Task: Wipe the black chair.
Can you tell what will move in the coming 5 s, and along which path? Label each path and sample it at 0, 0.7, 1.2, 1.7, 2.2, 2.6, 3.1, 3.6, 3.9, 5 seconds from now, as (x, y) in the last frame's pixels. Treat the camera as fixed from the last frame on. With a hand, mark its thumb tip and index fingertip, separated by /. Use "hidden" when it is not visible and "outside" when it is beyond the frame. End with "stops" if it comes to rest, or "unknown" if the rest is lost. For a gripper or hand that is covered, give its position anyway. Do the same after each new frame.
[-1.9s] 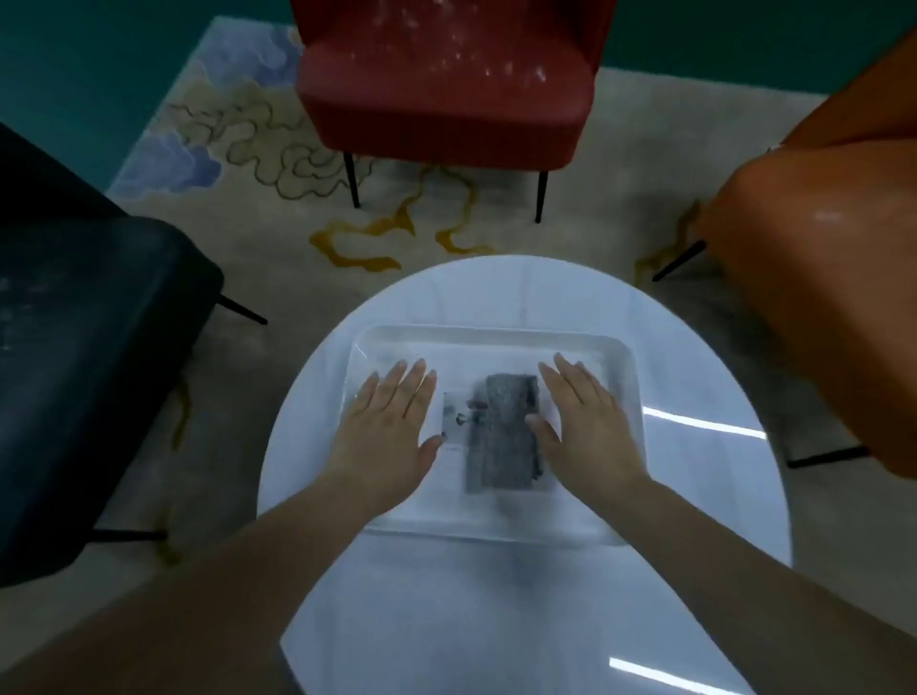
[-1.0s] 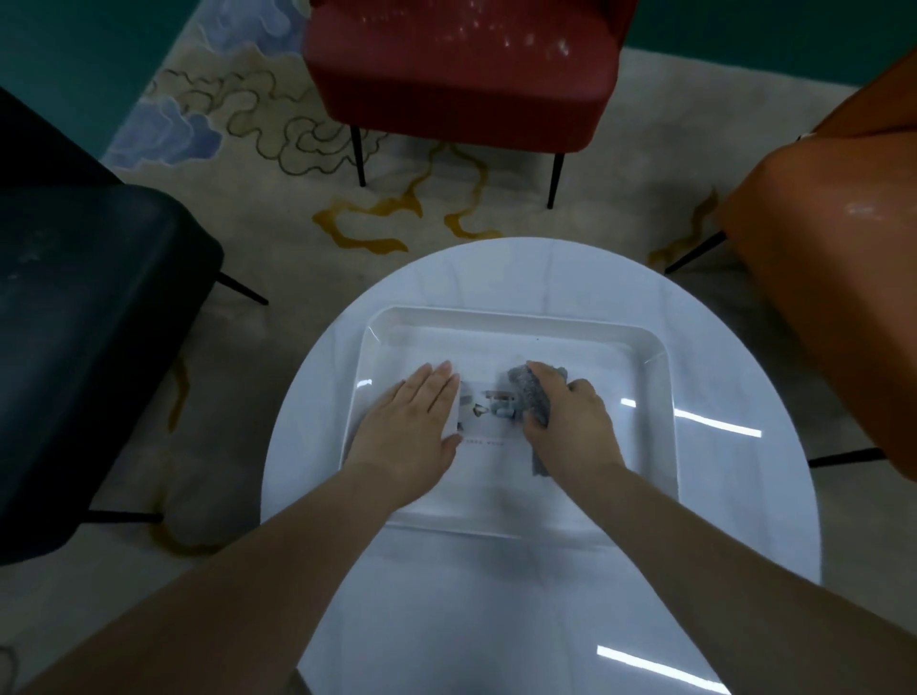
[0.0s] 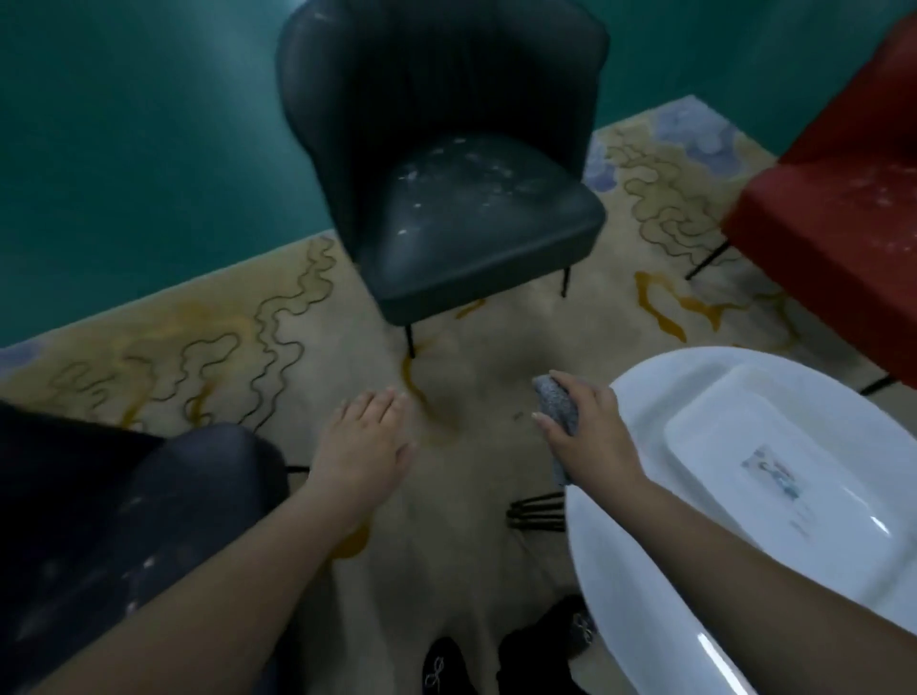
gray folded rag: (557, 413) (168, 446) (26, 594) outside outside outside outside outside outside outside
left hand: (413, 436)/(403, 385) (87, 610)/(25, 593) outside outside outside outside outside outside outside outside
right hand: (535, 412)/(552, 369) (156, 456)/(141, 413) (17, 613)/outside outside outside outside outside outside outside outside

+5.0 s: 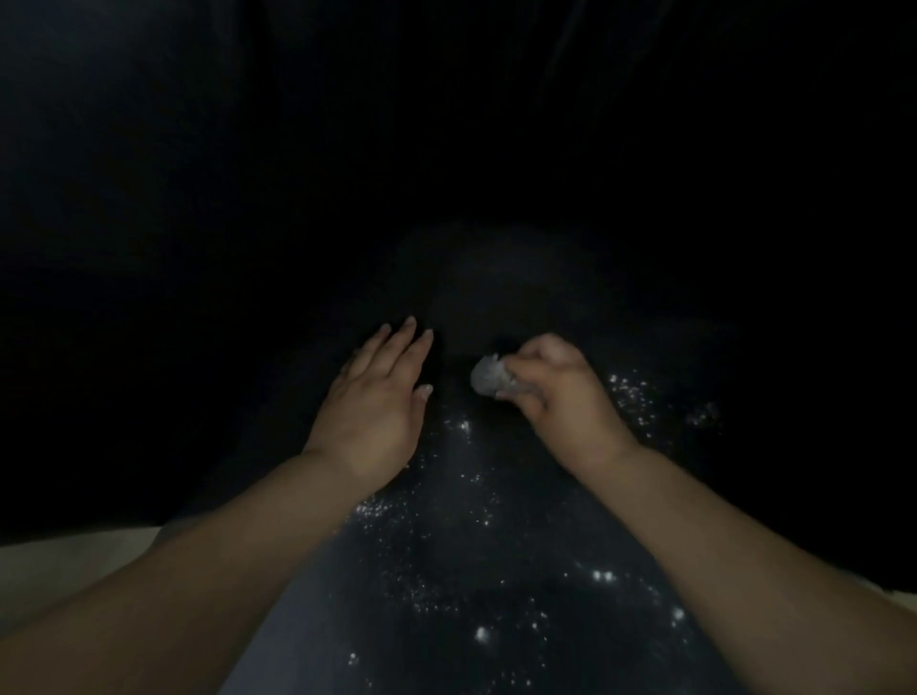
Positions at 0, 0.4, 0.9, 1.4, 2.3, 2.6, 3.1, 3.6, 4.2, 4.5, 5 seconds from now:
gray folded rag: (497, 378) (639, 325) (670, 334) (677, 333) (733, 406) (689, 466) (640, 475) (558, 463) (482, 439) (440, 387) (419, 384)
left hand: (430, 378)/(427, 321) (516, 355)/(528, 302) (548, 374)/(558, 314) (533, 340)/(552, 283) (583, 394)/(595, 325) (589, 398)/(599, 326) (508, 367)/(519, 302) (434, 381)/(447, 319) (361, 419)/(370, 347) (353, 431)/(362, 355) (309, 487)/(311, 401)
right hand: (506, 384)/(502, 369) (642, 331)/(644, 311) (672, 335)/(667, 313) (670, 338)/(664, 320) (727, 410)/(736, 399) (693, 482)/(703, 472) (643, 493)/(643, 465) (562, 475)/(560, 458) (488, 449)/(482, 420) (445, 390)/(441, 367) (428, 402)/(420, 377)

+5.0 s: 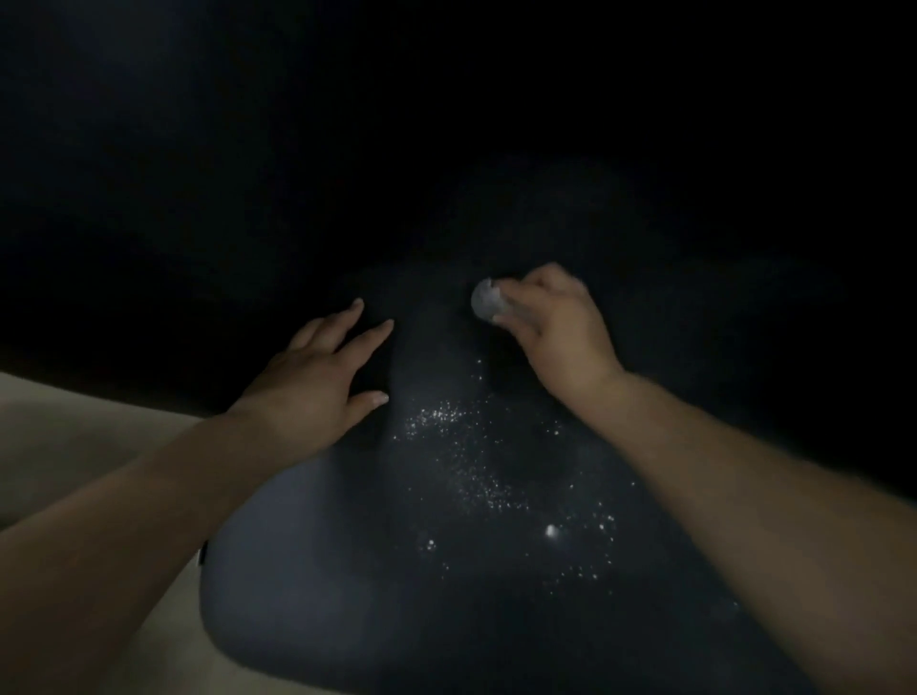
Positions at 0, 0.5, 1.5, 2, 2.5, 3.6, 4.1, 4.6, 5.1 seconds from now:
gray folded rag: (491, 301) (469, 300) (385, 363) (399, 399) (528, 360) (667, 485) (709, 525) (764, 523) (789, 555)
left hand: (387, 392)/(388, 313) (363, 442)/(367, 351) (360, 475)/(354, 376) (372, 495)/(357, 381) (433, 445)/(425, 350) (594, 433)/(609, 331) (667, 434)/(690, 337) (708, 440)/(738, 347) (713, 432)/(739, 342)
right hand: (501, 318)/(493, 295) (466, 320)/(467, 287) (386, 373)/(381, 343) (404, 407)/(387, 376) (542, 373)/(531, 344) (678, 495)/(662, 465) (723, 533)/(710, 507) (787, 530)/(769, 501) (809, 581)/(799, 543)

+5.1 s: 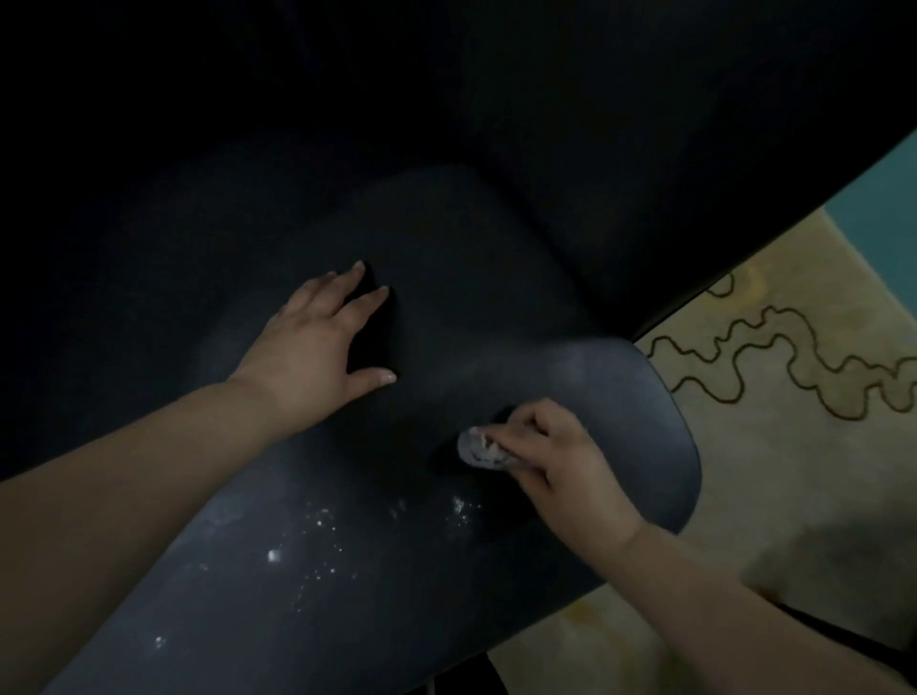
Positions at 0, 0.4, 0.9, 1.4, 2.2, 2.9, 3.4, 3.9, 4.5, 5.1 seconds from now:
gray folded rag: (484, 450) (489, 410) (418, 489) (328, 513) (304, 514) (106, 601) (89, 628) (44, 667) (192, 563) (78, 615)
left hand: (392, 375)/(380, 280) (375, 392)/(377, 295) (287, 434)/(309, 336) (256, 451)/(276, 375) (85, 504)/(117, 423) (51, 588)/(66, 494) (28, 635)/(40, 528) (25, 646)/(34, 532) (25, 647)/(34, 534) (36, 634)/(40, 522)
right hand: (508, 462)/(487, 435) (501, 424)/(498, 396) (426, 510)/(430, 477) (336, 521)/(347, 501) (311, 512)/(296, 507) (120, 621)/(115, 569) (108, 649)/(99, 596) (62, 676)/(38, 648) (190, 569)/(210, 549) (65, 607)/(81, 537)

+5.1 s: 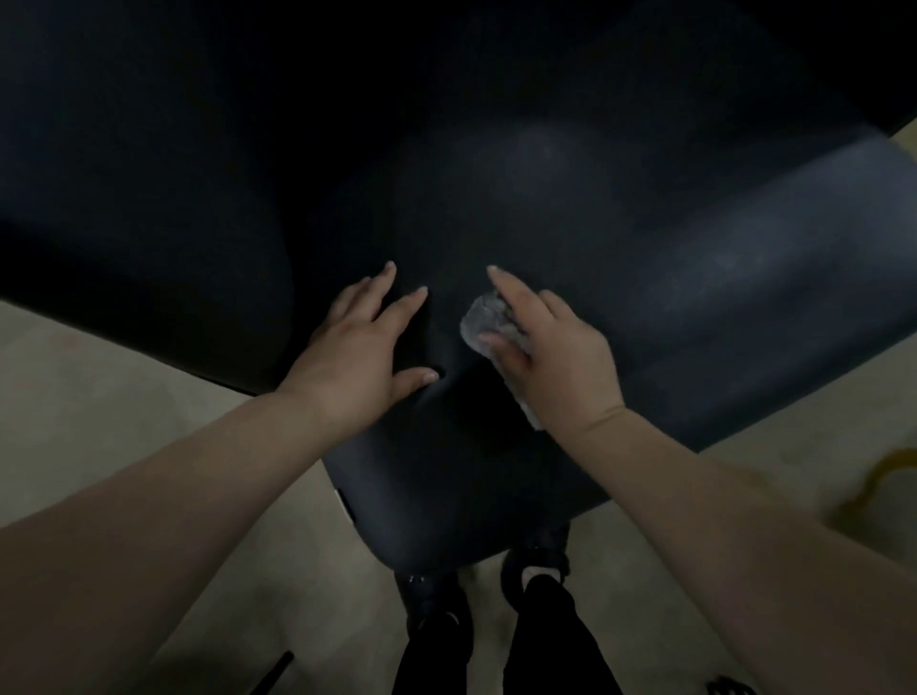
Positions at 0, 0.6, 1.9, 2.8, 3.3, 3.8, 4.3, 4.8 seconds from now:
gray folded rag: (493, 334) (487, 273) outside hidden hidden outside outside outside
left hand: (434, 369)/(422, 280) (425, 314)/(390, 238) (415, 7)/outside unknown
right hand: (484, 326)/(495, 265) (482, 262)/(475, 237) outside unknown

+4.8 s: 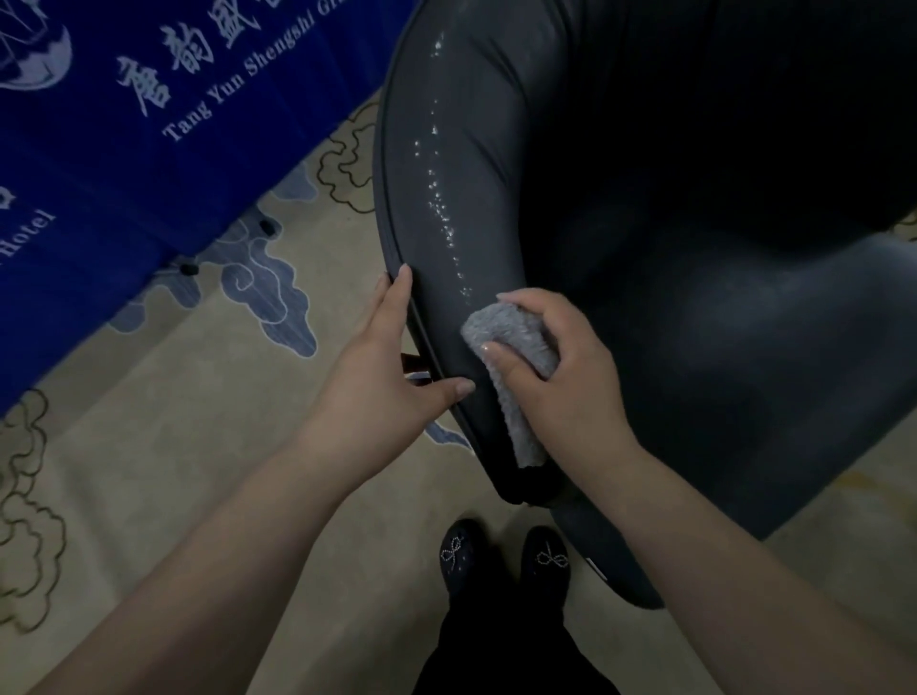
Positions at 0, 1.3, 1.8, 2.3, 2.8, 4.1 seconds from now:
gray folded rag: (512, 358) (523, 280) (447, 289) (492, 235) (436, 215) (452, 139)
left hand: (469, 383)/(405, 257) (482, 377)/(405, 225) (451, 343)/(383, 200) (430, 301)/(375, 155) (422, 281)/(375, 139) (427, 224)/(374, 92)
right hand: (496, 338)/(506, 296) (499, 260)/(511, 226) (419, 276)/(431, 234) (472, 220)/(483, 189) (412, 202)/(425, 164) (423, 123)/(440, 95)

